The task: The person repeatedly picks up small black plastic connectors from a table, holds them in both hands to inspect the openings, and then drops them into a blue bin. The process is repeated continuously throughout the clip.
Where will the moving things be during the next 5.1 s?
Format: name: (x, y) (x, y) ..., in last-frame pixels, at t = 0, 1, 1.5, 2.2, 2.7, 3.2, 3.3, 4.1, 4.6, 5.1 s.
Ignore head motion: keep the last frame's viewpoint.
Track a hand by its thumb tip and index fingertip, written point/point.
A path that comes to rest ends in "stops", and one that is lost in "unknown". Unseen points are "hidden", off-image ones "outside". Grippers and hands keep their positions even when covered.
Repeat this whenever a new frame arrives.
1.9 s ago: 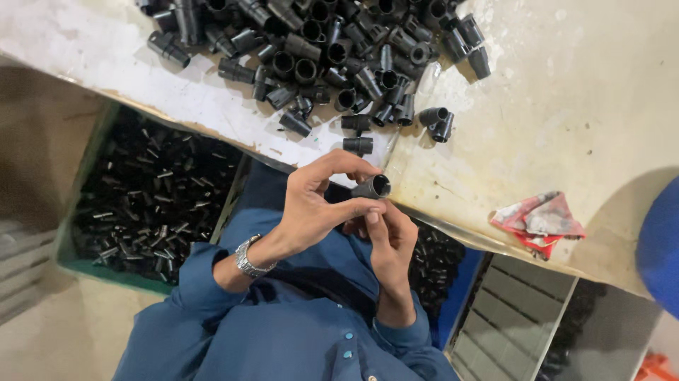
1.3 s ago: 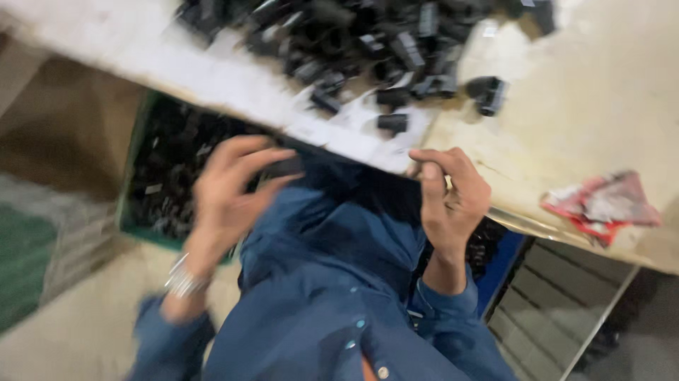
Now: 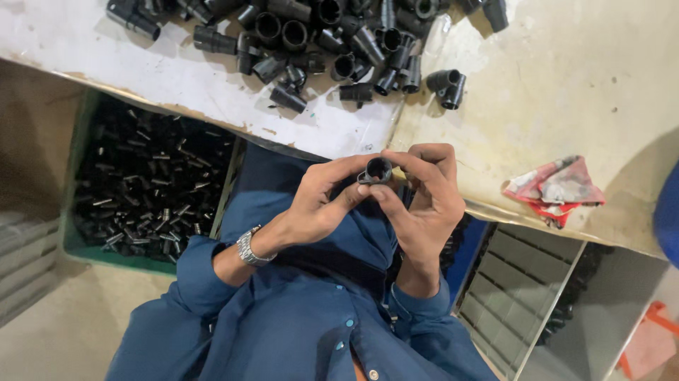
black plastic connector: (377, 171) (368, 175) (378, 171) (317, 171) hidden hidden hidden hidden hidden hidden
black plastic connector: (356, 93) (356, 93) (356, 93) (356, 93) (376, 102) (395, 111) (399, 104) (416, 89) (389, 87) (389, 82)
black plastic connector: (287, 99) (287, 99) (287, 99) (287, 99) hidden hidden hidden (359, 66) hidden hidden
left hand: (367, 189)/(379, 160) (363, 181)/(388, 171) (356, 161)/(385, 161) (304, 162)/(310, 147) (259, 131)/(256, 121) (295, 114)/(312, 104) (300, 107)/(307, 88) (363, 76)/(371, 50) (373, 102)/(383, 67) (372, 102)/(389, 79)
right hand: (369, 188)/(391, 155) (350, 188)/(390, 174) (370, 186)/(399, 165) (371, 167)/(382, 159) (372, 98)/(412, 82) (378, 119)/(403, 97) (381, 113)/(407, 85) (395, 106)/(435, 62) (376, 104)/(412, 68) (392, 102)/(405, 68)

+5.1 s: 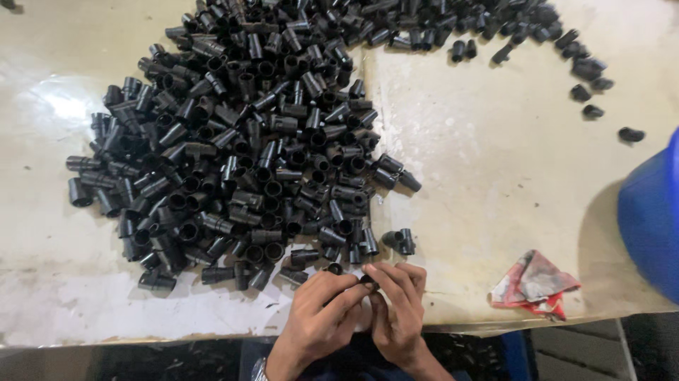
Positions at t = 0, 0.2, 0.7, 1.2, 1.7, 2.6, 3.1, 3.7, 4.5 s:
black plastic connector: (367, 282) (368, 277) (371, 285) (354, 316) (356, 333) (394, 343) hidden hidden hidden
black plastic connector: hidden hidden (331, 312) (313, 338) (320, 356) (345, 368) (294, 328) (322, 334) (334, 335)
left hand: (360, 299)/(366, 284) (361, 299)/(360, 286) (355, 295)/(356, 289) (344, 325)/(338, 309) (355, 348)/(350, 320) outside/(351, 359) (307, 333)/(298, 299) (337, 357)/(313, 317) (325, 353)/(319, 334)
right hand: (375, 288)/(375, 267) (378, 286)/(375, 266) (374, 295)/(379, 268) (359, 335)/(363, 299) (362, 353)/(373, 313) (387, 355)/(388, 332) outside (335, 344)/(326, 320) (340, 353)/(345, 321)

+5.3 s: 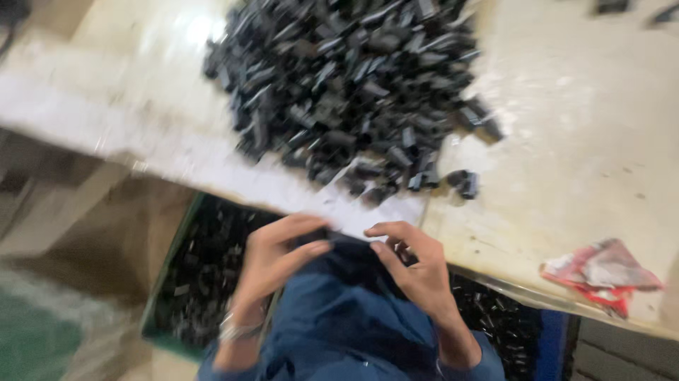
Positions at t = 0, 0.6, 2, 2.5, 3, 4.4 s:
black plastic connector: (401, 252) (383, 225) (404, 231) (395, 229) (385, 232) (393, 215)
left hand: (325, 246)/(324, 223) (377, 241)/(378, 213) (404, 242)/(408, 219) (393, 241)/(389, 221) (386, 244)/(386, 218) (393, 228)/(388, 202)
right hand: (377, 248)/(375, 235) (386, 244)/(402, 216) (404, 252)/(417, 242) (395, 249)/(409, 240) (384, 248)/(394, 241) (428, 236)/(428, 230)

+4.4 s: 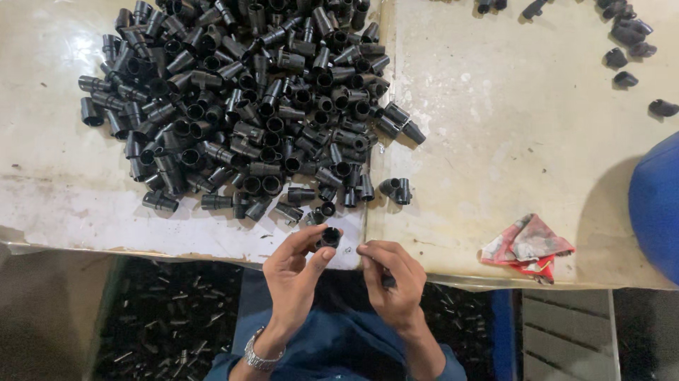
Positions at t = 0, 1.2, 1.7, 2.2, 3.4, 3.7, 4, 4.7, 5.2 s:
black plastic connector: (329, 238) (370, 237) (278, 249) (329, 251) (358, 257) (361, 259) (358, 250) (350, 261) (347, 263)
left hand: (331, 252)/(322, 226) (372, 253)/(364, 225) (281, 258)/(272, 236) (322, 262)/(305, 231) (345, 263)/(356, 240) (345, 263)/(363, 241) (345, 258)/(353, 234) (342, 273)/(336, 247) (338, 274)/(340, 247)
right hand: (366, 253)/(366, 248) (408, 285)/(403, 275) (319, 292)/(340, 255) (344, 267)/(342, 237) (356, 273)/(367, 250) (361, 272)/(373, 249) (360, 264)/(373, 239) (356, 275)/(364, 255) (348, 278)/(362, 260)

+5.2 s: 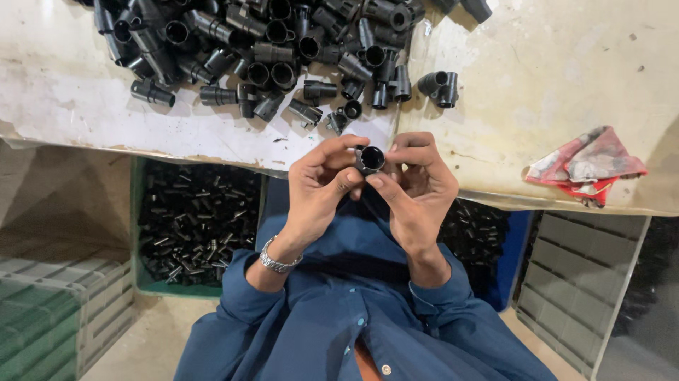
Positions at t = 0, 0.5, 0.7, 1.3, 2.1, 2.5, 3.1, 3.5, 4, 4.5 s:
black plastic connector: (369, 160) (357, 165) (356, 168) (372, 174) (362, 168) (320, 186) hidden hidden hidden hidden
black plastic connector: (351, 110) (351, 110) (351, 110) (351, 110) (351, 110) (351, 110) (353, 111) (411, 128) (380, 164) (370, 165)
left hand: (358, 173)/(362, 141) (353, 174)/(354, 166) (351, 175)/(351, 170) (352, 183)/(372, 155) (358, 181)/(353, 153) (316, 192)/(308, 169) (257, 167)/(257, 157) (297, 134)/(316, 97) (364, 169)/(372, 143) (365, 175)/(371, 149)
right hand: (370, 178)/(388, 157) (367, 177)/(374, 147) (368, 181)/(379, 151) (367, 186)/(378, 150) (369, 184)/(376, 155) (357, 189)/(364, 179) (353, 126)/(355, 95) (401, 140)/(411, 104) (386, 175)/(391, 147) (374, 180)/(389, 154)

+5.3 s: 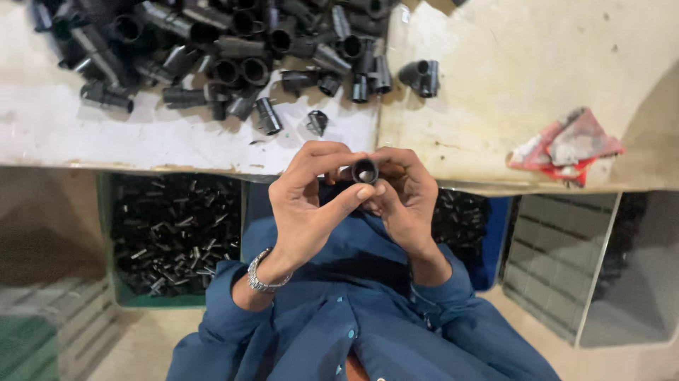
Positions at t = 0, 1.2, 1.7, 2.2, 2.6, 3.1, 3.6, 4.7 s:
black plastic connector: (268, 115) (268, 115) (268, 115) (276, 113) (338, 144) (349, 148) (337, 153) hidden
black plastic connector: (360, 88) hidden hidden (368, 126) (366, 152) (372, 158) (372, 160) (301, 208)
left hand: (365, 188)/(356, 157) (371, 201)/(380, 194) (244, 181)/(258, 156) (274, 134)/(275, 96) (337, 158)/(343, 123) (349, 163)/(356, 129) (341, 173)/(342, 135) (243, 218)/(222, 191)

